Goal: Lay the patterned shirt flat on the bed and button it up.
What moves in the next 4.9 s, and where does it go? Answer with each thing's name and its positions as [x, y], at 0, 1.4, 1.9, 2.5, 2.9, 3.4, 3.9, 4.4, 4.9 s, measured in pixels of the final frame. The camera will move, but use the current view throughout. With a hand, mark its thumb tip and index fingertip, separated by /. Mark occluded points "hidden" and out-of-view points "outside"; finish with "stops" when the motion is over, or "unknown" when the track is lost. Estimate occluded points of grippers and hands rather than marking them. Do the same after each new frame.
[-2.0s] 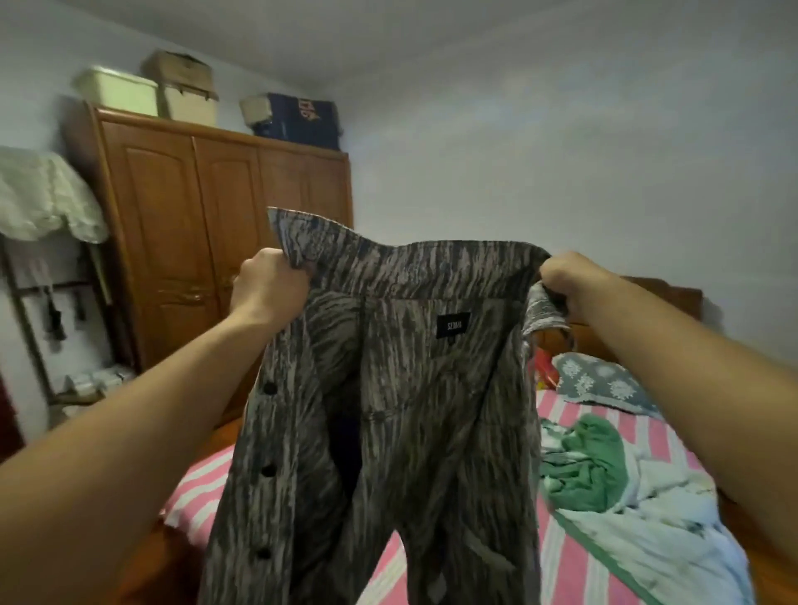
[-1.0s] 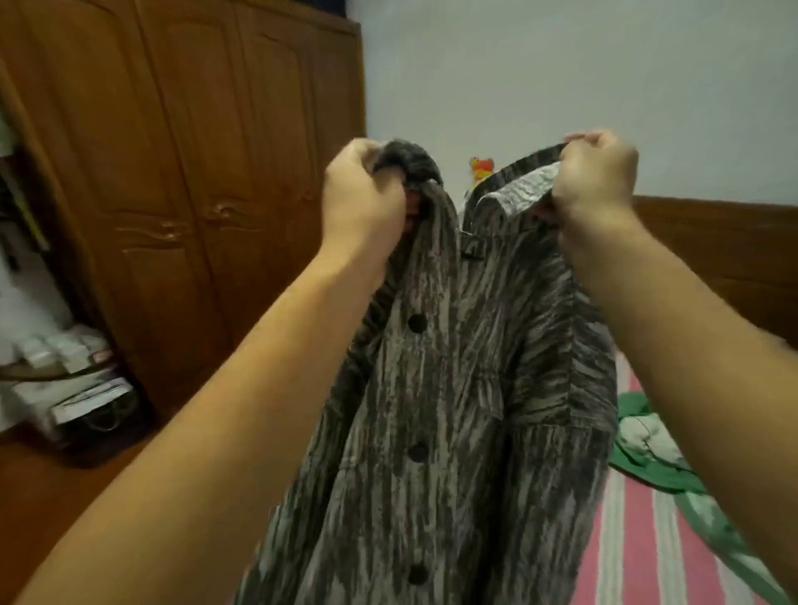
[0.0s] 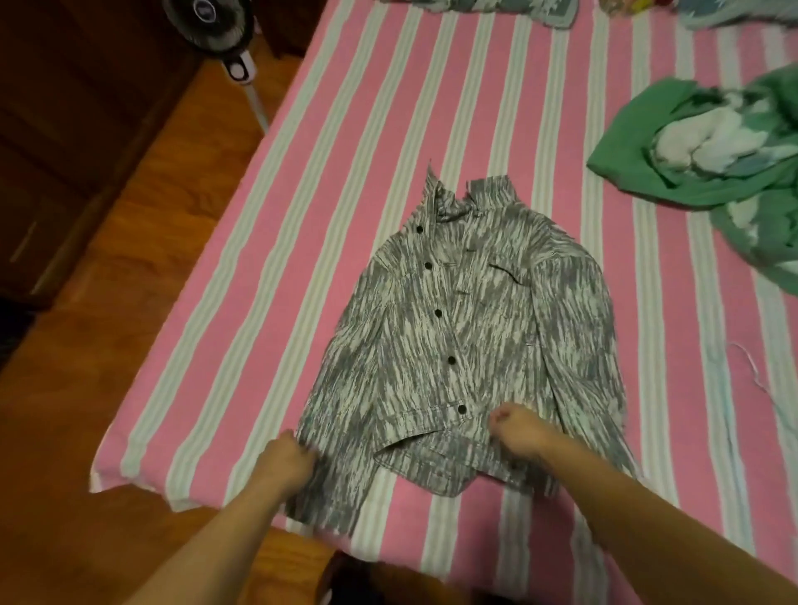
grey patterned button shirt: [461, 343] [429, 338] [426, 370] [449, 387] [463, 400] [437, 382] [440, 377] [461, 372] [456, 366]
light blue wire hanger: [748, 418] [748, 418] [748, 418] [748, 418] [748, 418] [748, 418] [748, 418] [748, 418] outside
left hand: [316, 447]/[293, 440] [304, 460]/[322, 400] [361, 469]/[377, 418] [432, 480]/[443, 450] [296, 309]/[292, 290] [383, 329]/[397, 300] [456, 407]/[461, 392] [546, 448]/[558, 425] [539, 455]/[548, 427]
right hand: [497, 430]/[493, 436] [578, 486]/[560, 430] [464, 469]/[471, 435] [464, 429]/[467, 433] [465, 415]/[481, 384] [480, 394]/[489, 372] [706, 423]/[699, 395] [753, 515]/[766, 518] outside

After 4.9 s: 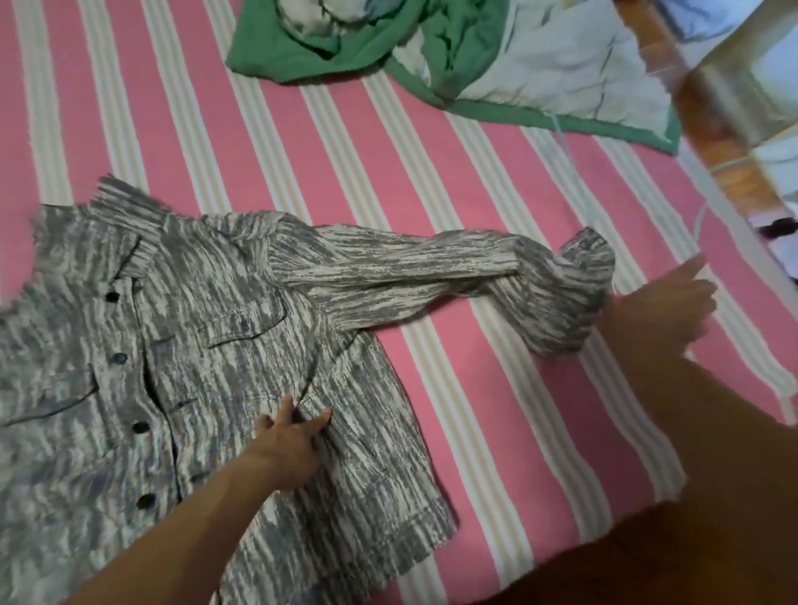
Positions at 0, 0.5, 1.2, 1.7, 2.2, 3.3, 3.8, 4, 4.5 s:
grey patterned button shirt: [156, 418] [156, 418] [84, 418] [65, 393] [121, 375] [170, 403] [187, 421] [180, 432] [145, 496]
light blue wire hanger: [636, 212] [225, 245] [220, 253] [74, 279] [28, 251] stops
left hand: [322, 453]/[328, 408] [131, 353]/[92, 338] outside outside [31, 326]/[12, 286] [125, 515]/[120, 474] outside outside outside
right hand: [617, 295]/[692, 258] [263, 331]/[288, 258] [271, 349]/[289, 275] [117, 325]/[114, 259] [88, 239]/[137, 238] [241, 414]/[256, 404] outside/[240, 561] [326, 592]/[302, 558] outside

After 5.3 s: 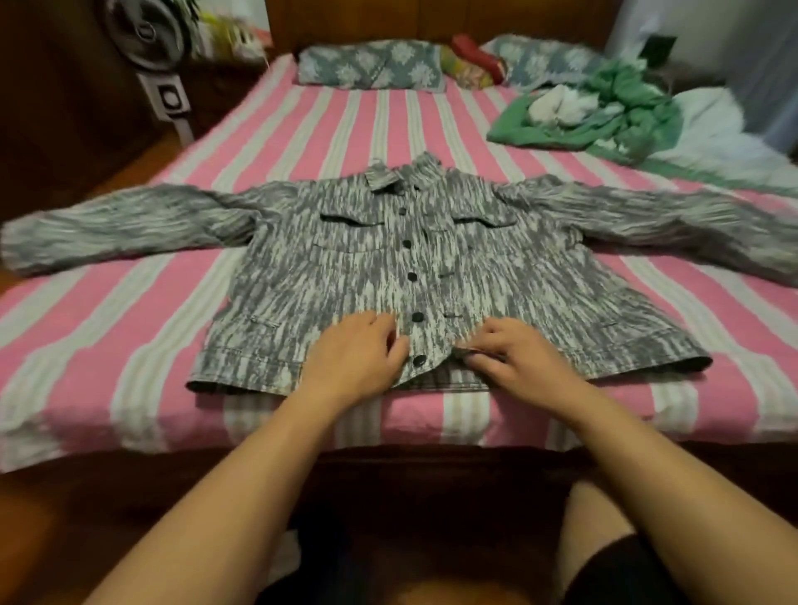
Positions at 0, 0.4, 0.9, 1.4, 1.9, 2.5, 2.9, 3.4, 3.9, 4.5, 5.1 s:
grey patterned button shirt: [418, 268] [438, 272] [443, 272] [437, 272] [431, 272] [434, 267] [417, 271] [416, 272] [413, 274] [414, 276] [421, 278]
left hand: [406, 329]/[389, 341] [438, 366]/[404, 352] [443, 366]/[424, 361] [431, 379]/[439, 392] [417, 346]/[431, 360] [439, 326]/[423, 370] [431, 334]/[443, 350] [443, 346]/[435, 381] [441, 355]/[439, 361] [447, 359]/[440, 365] [444, 340]/[442, 365]
right hand: [460, 354]/[457, 354] [485, 331]/[495, 330] [499, 290]/[512, 305] [484, 315]/[494, 328] [476, 306]/[493, 319] [450, 314]/[460, 325] [442, 337]/[451, 338] [441, 354]/[449, 348] [435, 373]/[440, 352] [442, 376]/[439, 354] [444, 375]/[430, 355]

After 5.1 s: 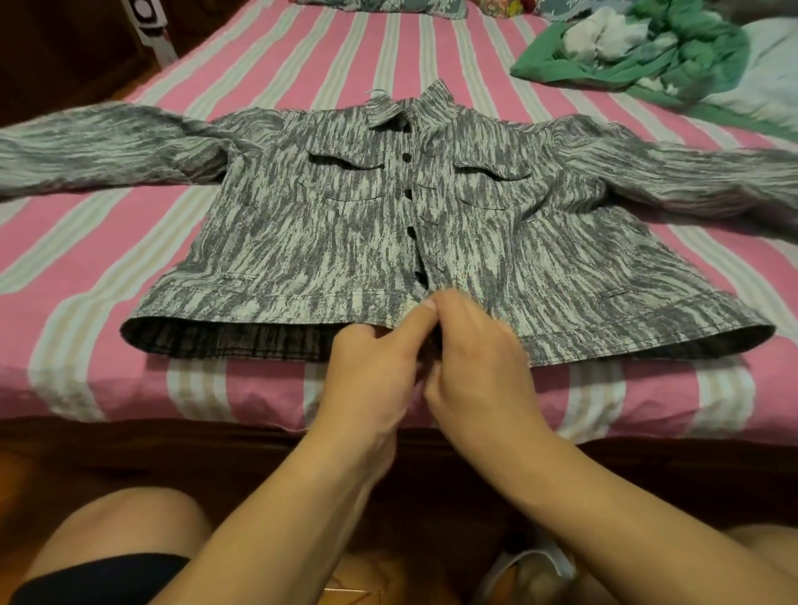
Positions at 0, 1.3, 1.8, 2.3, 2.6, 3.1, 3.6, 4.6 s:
grey patterned button shirt: [418, 222] [419, 220] [401, 222] [403, 223] [403, 223] [407, 212] [410, 230] [410, 217]
left hand: [443, 304]/[440, 336] [424, 332]/[415, 342] [447, 324]/[413, 327] [443, 332]/[432, 323] [436, 326]/[422, 330] [407, 291]/[445, 334] [407, 268]/[427, 260] [409, 259]/[410, 269]
right hand: [440, 350]/[424, 322] [456, 307]/[429, 298] [439, 312]/[424, 298] [457, 306]/[432, 285] [438, 304]/[428, 292] [537, 283]/[493, 268] [411, 280]/[424, 288] [437, 251]/[453, 267]

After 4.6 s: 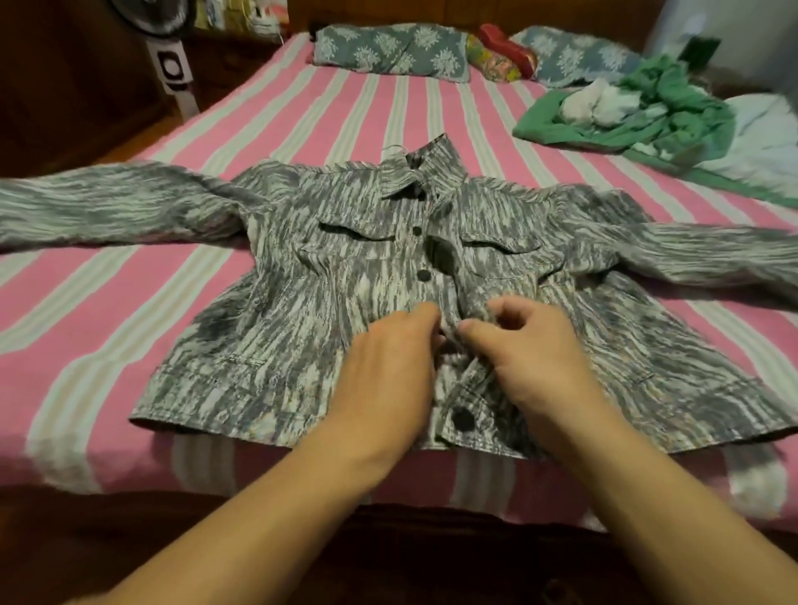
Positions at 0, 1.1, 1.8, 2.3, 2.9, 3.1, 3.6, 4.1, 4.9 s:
left hand: [429, 330]/[430, 344] [439, 352]/[441, 346] [434, 342]/[432, 346] [425, 355]/[438, 349] [439, 365]/[426, 336] [437, 356]/[420, 338] [445, 359]/[436, 329] [436, 360]/[423, 344] [376, 320]/[384, 317]
right hand: [457, 324]/[473, 340] [437, 357]/[449, 340] [441, 359]/[434, 346] [457, 345]/[420, 331] [475, 342]/[435, 323] [471, 343]/[439, 327] [463, 341]/[447, 330] [445, 350]/[448, 343] [433, 292]/[448, 305]

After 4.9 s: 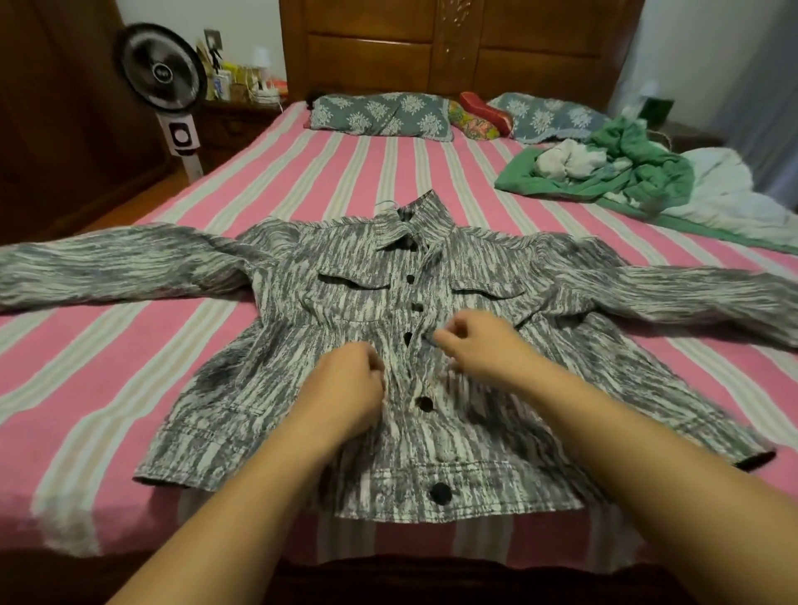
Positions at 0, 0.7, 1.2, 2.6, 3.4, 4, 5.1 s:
left hand: [375, 367]/[383, 364] [395, 351]/[401, 335] [415, 336]/[408, 341] [415, 338]/[416, 348] [413, 335]/[411, 345] [405, 329]/[407, 323] [417, 342]/[401, 326]
right hand: [427, 338]/[442, 350] [453, 350]/[452, 334] [443, 334]/[445, 336] [422, 351]/[415, 343] [417, 349]/[415, 335] [437, 337]/[418, 312] [435, 341]/[422, 316]

